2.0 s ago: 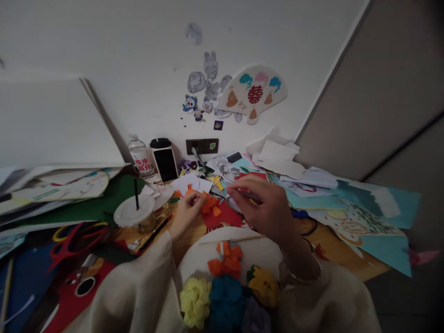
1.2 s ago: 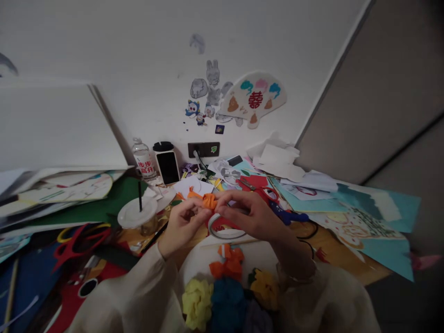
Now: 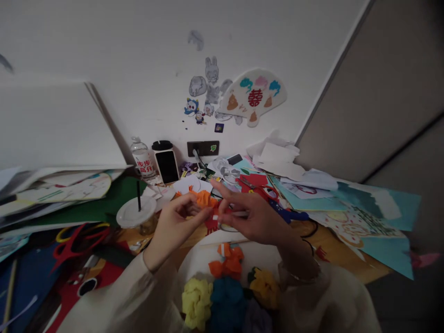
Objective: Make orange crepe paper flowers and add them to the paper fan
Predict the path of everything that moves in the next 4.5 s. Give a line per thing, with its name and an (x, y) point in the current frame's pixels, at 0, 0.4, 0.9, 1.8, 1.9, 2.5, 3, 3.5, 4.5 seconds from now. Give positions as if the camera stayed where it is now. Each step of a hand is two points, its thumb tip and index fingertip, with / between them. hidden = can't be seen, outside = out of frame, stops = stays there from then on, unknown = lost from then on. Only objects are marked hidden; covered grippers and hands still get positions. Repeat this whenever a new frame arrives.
white tape roll: (233, 220) (231, 219) (229, 218) (234, 218) (234, 220) (232, 219) (231, 221) (232, 217) (247, 202)
orange crepe paper petal: (203, 199) (210, 206) (209, 206) (213, 206) (213, 206) (210, 204) (206, 205) (203, 203) (236, 255)
left hand: (213, 208)/(202, 215) (210, 219)/(206, 221) (211, 218)/(210, 223) (208, 214)/(209, 228) (208, 215)/(210, 228) (206, 209)/(205, 220) (209, 213)/(205, 220) (211, 209)/(207, 215) (237, 260)/(237, 264)
right hand: (220, 216)/(206, 199) (215, 217)/(212, 173) (214, 215)/(208, 180) (217, 216)/(224, 206) (217, 218)/(224, 210) (220, 209)/(216, 212) (217, 216)/(214, 219) (216, 211)/(213, 214) (249, 185)/(242, 187)

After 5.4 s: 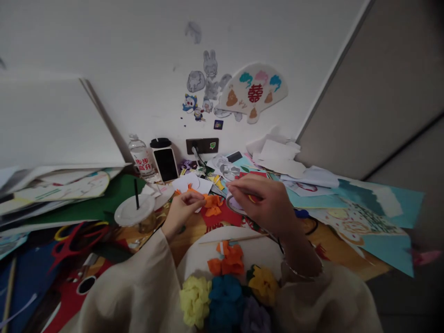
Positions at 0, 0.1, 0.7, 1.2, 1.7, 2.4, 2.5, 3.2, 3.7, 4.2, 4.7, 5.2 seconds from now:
white tape roll: (242, 203) (242, 203) (233, 226) (230, 225) (232, 226) (231, 216) (230, 215) (230, 210) (229, 208) (227, 206) (225, 203) (233, 195)
orange crepe paper petal: (209, 201) (207, 200) (208, 199) (208, 200) (208, 201) (206, 199) (206, 199) (202, 196) (195, 196) (197, 201) (198, 208) (203, 235)
left hand: (207, 201)/(203, 200) (207, 200)/(202, 198) (207, 205)/(206, 192) (206, 209)/(210, 196) (207, 210)/(210, 198) (205, 205)/(203, 191) (205, 204)/(201, 192) (211, 202)/(206, 207) (200, 203)/(198, 207) (204, 207)/(202, 213) (201, 218)/(193, 246) (235, 282)/(245, 285)
right hand: (235, 189)/(226, 190) (234, 190)/(222, 187) (216, 213)/(211, 169) (211, 209)/(207, 171) (212, 210)/(206, 172) (209, 210)/(211, 209) (209, 210)/(214, 213) (214, 202)/(213, 204) (211, 208)/(201, 208) (213, 211)/(205, 212) (239, 181)/(234, 187) (244, 177)/(241, 182)

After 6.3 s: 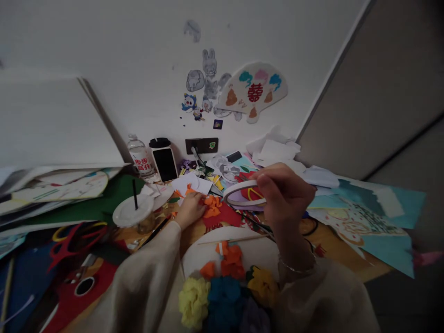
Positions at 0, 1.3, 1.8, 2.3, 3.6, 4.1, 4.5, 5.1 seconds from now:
white tape roll: (245, 195) (249, 197) (250, 197) (249, 198) (238, 207) (236, 206) (236, 206) (230, 222)
left hand: (206, 205)/(207, 199) (211, 233)/(219, 235) (219, 254)/(226, 251) (199, 211)/(202, 211) (195, 207)/(196, 203) (200, 213)/(205, 212) (209, 248)/(207, 241) (214, 214)/(212, 214)
right hand: (261, 175)/(256, 180) (266, 177)/(262, 183) (268, 178)/(264, 184) (265, 181)/(262, 186) (242, 192)/(240, 197) (236, 190)/(236, 195) (236, 191)/(236, 195) (215, 215)/(218, 218)

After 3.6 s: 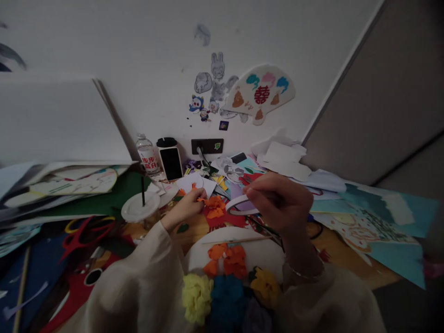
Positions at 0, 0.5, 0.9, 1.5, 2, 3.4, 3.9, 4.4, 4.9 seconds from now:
white tape roll: (245, 205) (244, 205) (243, 205) (235, 221) (235, 216) (231, 213) (239, 225) stops
orange crepe paper petal: hidden hidden hidden (213, 207) (213, 205) (211, 187) (214, 190) (218, 192) (222, 197)
left hand: (201, 206)/(202, 202) (205, 212)/(210, 211) (212, 246)/(211, 240) (220, 213)/(217, 213) (218, 213)/(212, 210) (213, 195)/(208, 195) (217, 197)/(210, 193) (219, 201)/(213, 197) (221, 207)/(219, 203)
right hand: (249, 191)/(248, 196) (244, 190)/(243, 194) (243, 190)/(243, 194) (222, 213)/(224, 217) (221, 211)/(222, 214) (221, 201)/(218, 203) (227, 204)/(220, 212) (225, 209)/(224, 165) (223, 206)/(221, 164)

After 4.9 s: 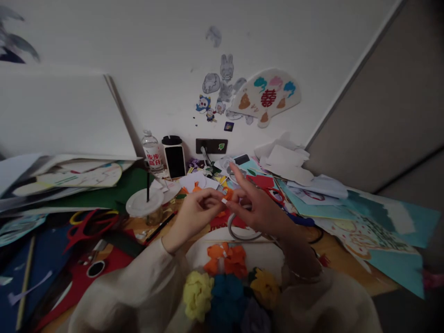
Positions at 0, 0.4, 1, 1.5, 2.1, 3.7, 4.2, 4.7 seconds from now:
white tape roll: (245, 226) (245, 226) (242, 209) (240, 213) (241, 210) (239, 212) (251, 202) (249, 204)
orange crepe paper petal: (228, 196) (227, 197) (221, 187) (222, 188) (218, 192) (212, 190) hidden hidden
left hand: (227, 206)/(225, 202) (225, 203)/(226, 204) (217, 191)/(216, 196) (218, 194)/(217, 196) (226, 200)/(220, 199) (218, 198)/(218, 202) unknown
right hand: (229, 205)/(229, 164) (229, 203)/(225, 168) (226, 198)/(230, 196) (228, 197)/(225, 201) (227, 198)/(223, 200) (235, 191)/(228, 192) (251, 181)/(244, 180) (248, 183)/(240, 183)

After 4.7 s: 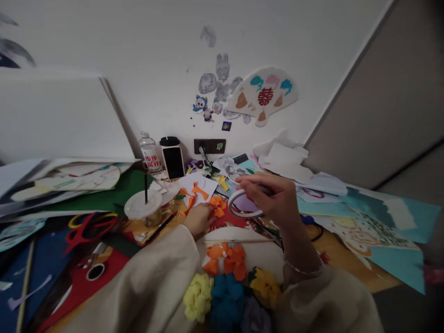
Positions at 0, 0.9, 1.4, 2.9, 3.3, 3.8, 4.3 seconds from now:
white tape roll: (246, 203) (242, 223) (240, 224) (237, 216) (237, 219) (238, 215) (230, 212)
orange crepe paper petal: hidden (215, 187) (223, 195) (215, 188) (219, 196) (214, 193) (208, 190)
right hand: (243, 182)/(237, 183) (229, 202)/(225, 166) (225, 202)/(220, 170) (223, 201)/(219, 195) (224, 200)/(219, 202) (223, 202)/(222, 205) (220, 202)/(217, 205)

